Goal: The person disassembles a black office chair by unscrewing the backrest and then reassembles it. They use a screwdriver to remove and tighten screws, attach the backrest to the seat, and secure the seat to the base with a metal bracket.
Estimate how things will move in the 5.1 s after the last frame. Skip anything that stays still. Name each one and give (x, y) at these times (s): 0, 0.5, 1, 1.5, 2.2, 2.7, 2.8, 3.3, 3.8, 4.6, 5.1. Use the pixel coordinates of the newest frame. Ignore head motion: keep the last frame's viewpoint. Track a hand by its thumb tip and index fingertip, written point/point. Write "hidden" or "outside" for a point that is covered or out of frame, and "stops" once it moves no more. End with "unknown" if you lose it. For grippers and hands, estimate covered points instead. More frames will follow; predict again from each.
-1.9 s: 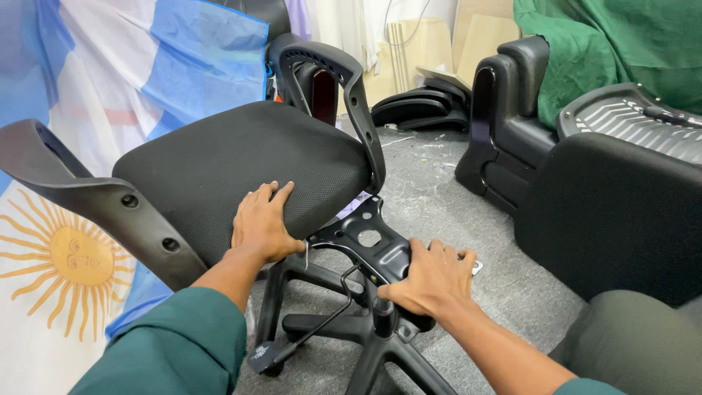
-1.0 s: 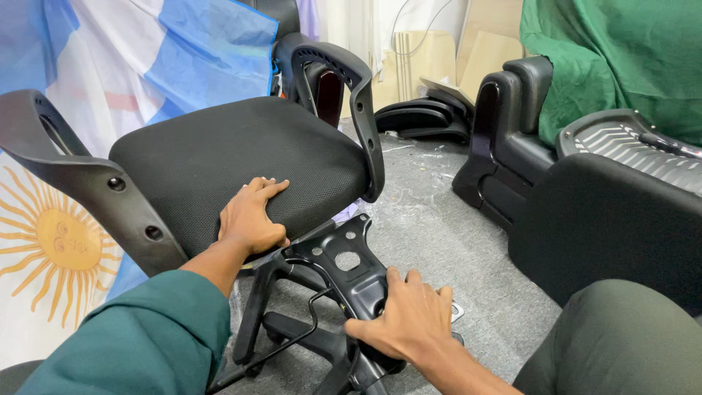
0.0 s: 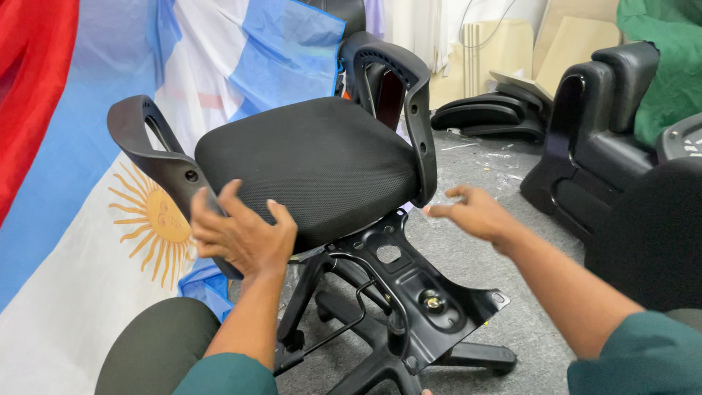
black office chair seat with armrests and wheeled base: (307, 167) (322, 176) (338, 163) (347, 164) (341, 132) (341, 121) (343, 121) (331, 99) (338, 48) (368, 160) (370, 161)
left hand: (273, 204)/(233, 185) (238, 201)/(200, 202) (248, 181)/(217, 179) (257, 188)/(229, 184) (246, 204)/(214, 195) (146, 193)/(183, 180) (149, 193)/(185, 180) (80, 214)/(165, 214) (145, 223)/(183, 238) (185, 203)/(206, 195) (142, 190)/(208, 185)
right hand: (427, 215)/(449, 196) (416, 116)/(437, 108) (430, 124)/(458, 109) (474, 77)/(456, 112) (534, 86)/(502, 108) (541, 141)/(517, 139) (546, 147)/(518, 142) (557, 170)/(524, 140) (570, 222)/(550, 165) (606, 98)/(559, 115) (619, 90)/(569, 109)

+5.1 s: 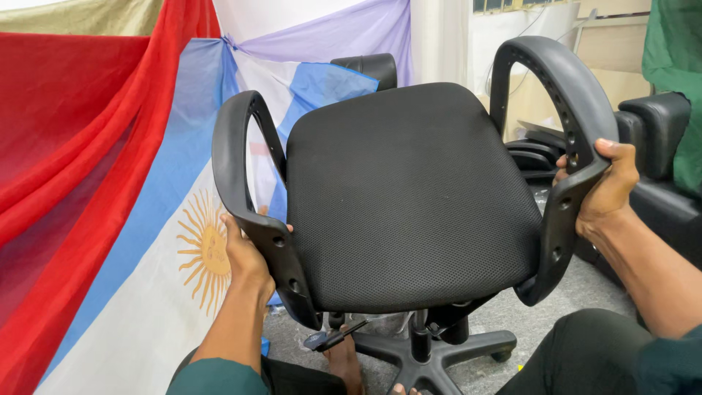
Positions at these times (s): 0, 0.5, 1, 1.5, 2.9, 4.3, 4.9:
black office chair seat with armrests and wheeled base: (408, 197) (407, 199) (400, 196) (404, 198) (403, 172) (464, 116) (501, 127)
left hand: (227, 219)/(274, 216) (207, 185)/(256, 186) (225, 172)/(245, 176) (237, 143)/(251, 180) (260, 172)/(254, 168) (323, 342)/(301, 314) (289, 329)/(278, 282)
right hand: (607, 143)/(569, 156) (606, 151)/(564, 168) (584, 144)/(555, 136) (570, 104)/(549, 125) (586, 141)/(574, 122) (640, 292)/(652, 280) outside

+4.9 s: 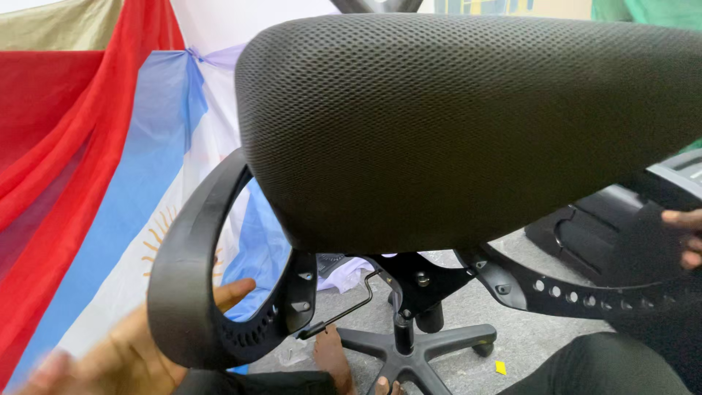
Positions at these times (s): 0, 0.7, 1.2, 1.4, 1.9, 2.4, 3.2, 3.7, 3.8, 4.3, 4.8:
black office chair seat with armrests and wheeled base: (444, 132) (447, 229) (414, 253) (411, 268) (416, 272) (407, 263) (402, 259) (402, 251) (408, 251) (404, 247) (387, 247)
left hand: (245, 344)/(234, 298) (272, 345)/(260, 331) (282, 343)/(277, 339) (260, 332)/(275, 319) (272, 318)/(295, 321) (372, 278)/(341, 249) (401, 281)/(360, 251) (415, 281)/(368, 247) (427, 284)/(381, 254) (471, 297)/(417, 265) (483, 294)/(447, 261)
right hand: (650, 230)/(651, 253) (598, 279)/(591, 287) (563, 216)/(538, 237) (534, 215)/(522, 243) (517, 227)/(510, 248) (463, 253)/(481, 227) (450, 254)/(469, 225) (455, 250)/(464, 216) (460, 247)/(466, 215) (461, 225)/(469, 208) (438, 253)/(455, 222)

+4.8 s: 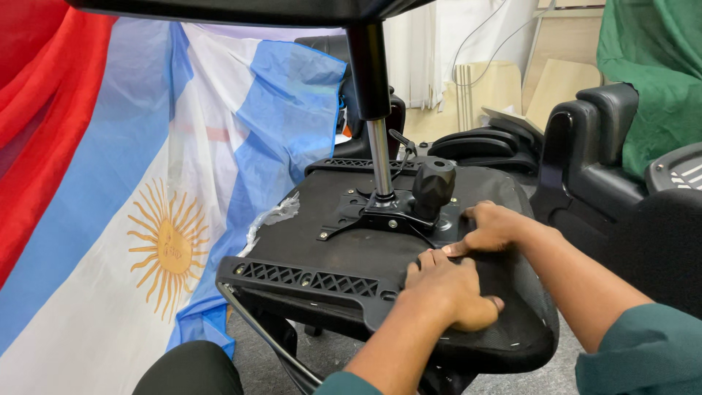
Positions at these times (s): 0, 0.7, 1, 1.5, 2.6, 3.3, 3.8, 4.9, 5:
black office chair seat with armrests and wheeled base: (393, 239) (406, 248) (413, 247) (412, 246) (428, 238) (417, 236) (406, 234) stops
left hand: (499, 304)/(459, 260) (332, 255)/(288, 237) (298, 265)/(259, 281) (306, 260)/(284, 273) (322, 248)/(275, 251) (375, 266)/(362, 236) (391, 269)/(359, 239) (416, 265)/(363, 231) (417, 266)/(362, 233)
right hand: (448, 249)/(468, 215) (465, 243)/(470, 211) (480, 229)/(530, 207) (498, 217)/(548, 224) (440, 237)/(485, 227) (449, 243)/(473, 211) (392, 261)/(421, 225) (434, 258)/(437, 226) (435, 255)/(435, 228)

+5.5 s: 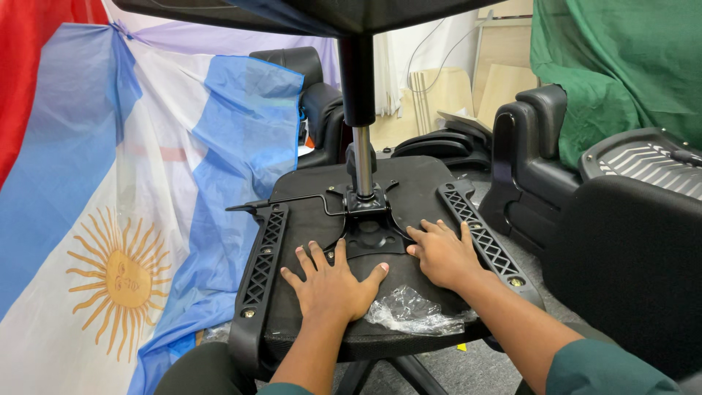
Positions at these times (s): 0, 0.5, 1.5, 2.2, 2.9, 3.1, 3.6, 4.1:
black office chair seat with armrests and wheeled base: (371, 244) (367, 240) (367, 229) stops
left hand: (386, 269)/(335, 242) (402, 261)/(364, 228) outside/(673, 251) outside outside outside outside outside
right hand: (412, 251)/(412, 230) (428, 260)/(428, 232) outside outside outside outside outside outside

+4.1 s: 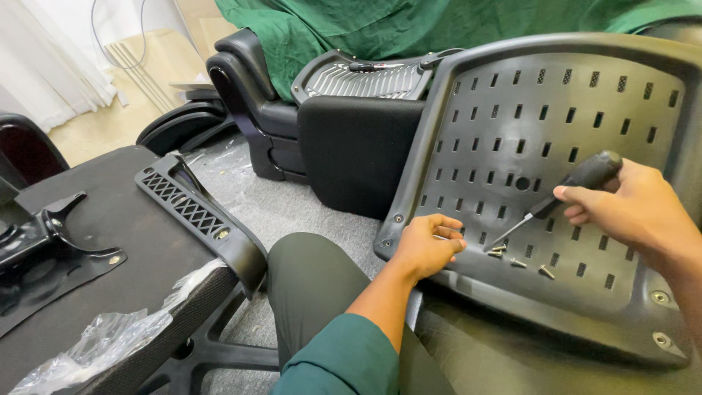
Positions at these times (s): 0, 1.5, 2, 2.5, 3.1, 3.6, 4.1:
black office chair seat with armrests and wheeled base: (77, 263) (77, 263) (77, 263) (68, 301) stops
black-handled screwdriver: (562, 197) (398, 195) (269, 172) (178, 169) (125, 185) (99, 190) (127, 177)
small metal screw: hidden (363, 215) (281, 218) (228, 223) (241, 235) stops
left hand: (459, 245)/(458, 229) (368, 216)/(365, 209) (288, 220)/(285, 211) (236, 227)/(231, 216) (232, 239)/(228, 208) (236, 236)/(239, 230) (232, 236)/(236, 230)
right hand: (563, 194)/(574, 190) (460, 146)/(472, 153) (360, 124)/(384, 105) (279, 128)/(303, 84) (229, 140)/(237, 92) (191, 156)/(178, 103) (170, 126)/(192, 133)

